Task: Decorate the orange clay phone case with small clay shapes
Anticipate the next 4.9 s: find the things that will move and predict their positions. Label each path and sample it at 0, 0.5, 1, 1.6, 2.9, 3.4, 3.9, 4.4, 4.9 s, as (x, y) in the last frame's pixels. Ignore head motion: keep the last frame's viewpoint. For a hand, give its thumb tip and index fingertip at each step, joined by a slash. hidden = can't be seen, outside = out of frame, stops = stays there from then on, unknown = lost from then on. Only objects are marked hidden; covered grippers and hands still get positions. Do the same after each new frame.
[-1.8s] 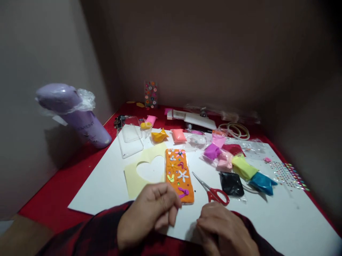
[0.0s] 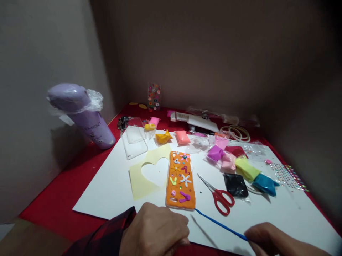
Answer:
blue sculpting tool: hidden hidden (196, 193) (199, 191) (200, 189) (202, 188) (201, 187) (201, 184) (217, 181)

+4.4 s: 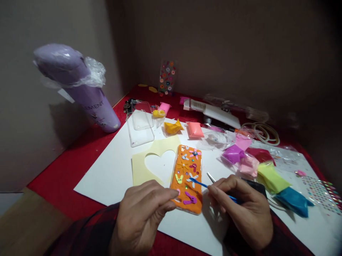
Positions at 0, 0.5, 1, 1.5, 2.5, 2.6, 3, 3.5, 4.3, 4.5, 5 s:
blue sculpting tool: (213, 189) (230, 185) (217, 178) (221, 183) stops
left hand: (177, 203)/(181, 196) (171, 194)/(179, 191) (175, 198)/(177, 193) (205, 237)/(208, 247) (212, 250)/outside (209, 247)/outside (208, 241)/outside outside/(205, 252) outside/(211, 244) outside/(211, 235) (203, 251)/(201, 219)
right hand: (212, 188)/(218, 198) (237, 197)/(232, 187) (234, 191)/(229, 179) (234, 249)/(224, 248) outside outside outside outside outside outside outside

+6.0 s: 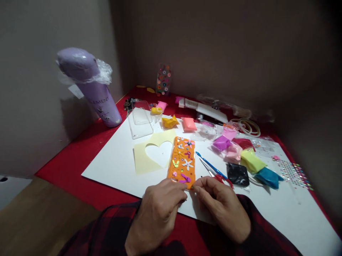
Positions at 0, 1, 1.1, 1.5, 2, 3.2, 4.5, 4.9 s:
small green gem: (193, 187) (190, 187) (190, 186) (201, 193) stops
left hand: (181, 196)/(190, 203) (182, 197)/(190, 203) (181, 197)/(190, 203) (180, 197)/(190, 202) (181, 198)/(191, 202) (183, 189)/(180, 186) (176, 141)/(170, 148) (181, 143)/(170, 148)
right hand: (194, 184)/(195, 193) (195, 188)/(195, 195) (195, 188)/(196, 194) (199, 187)/(196, 189) (201, 197)/(193, 188) (206, 199)/(196, 187) (198, 162)/(196, 159) (197, 161)/(192, 160)

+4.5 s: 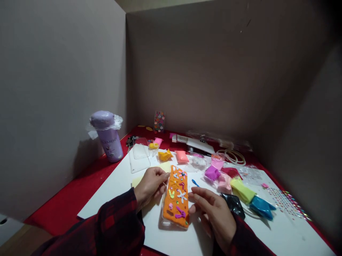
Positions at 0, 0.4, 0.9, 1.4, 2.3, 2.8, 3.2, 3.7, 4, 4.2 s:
orange clay phone case: (177, 196) (177, 196) (178, 193) (183, 197) (183, 209) (181, 207) stops
right hand: (192, 192)/(192, 190) (190, 191)/(189, 192) (194, 184)/(190, 186) (195, 182)/(189, 187) (189, 189)/(185, 192) (190, 187)/(186, 190) stops

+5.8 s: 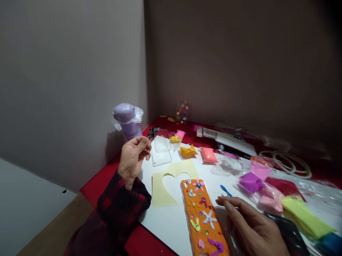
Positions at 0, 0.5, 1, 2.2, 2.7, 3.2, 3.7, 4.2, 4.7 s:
left hand: (151, 139)/(149, 145) (153, 148)/(151, 146) (151, 160)/(155, 161) (153, 161)/(154, 164) (152, 161)/(154, 166) (153, 158)/(153, 162) (163, 160)/(162, 164) (191, 178)/(191, 180) (191, 182)/(191, 186)

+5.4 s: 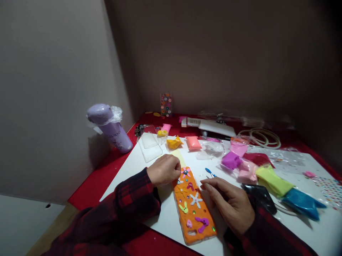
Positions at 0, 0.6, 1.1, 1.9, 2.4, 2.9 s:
right hand: (207, 186)/(202, 185) (208, 185)/(202, 184) (207, 185)/(202, 185) (208, 188)/(201, 187) (206, 196)/(196, 182) (206, 195)/(195, 183)

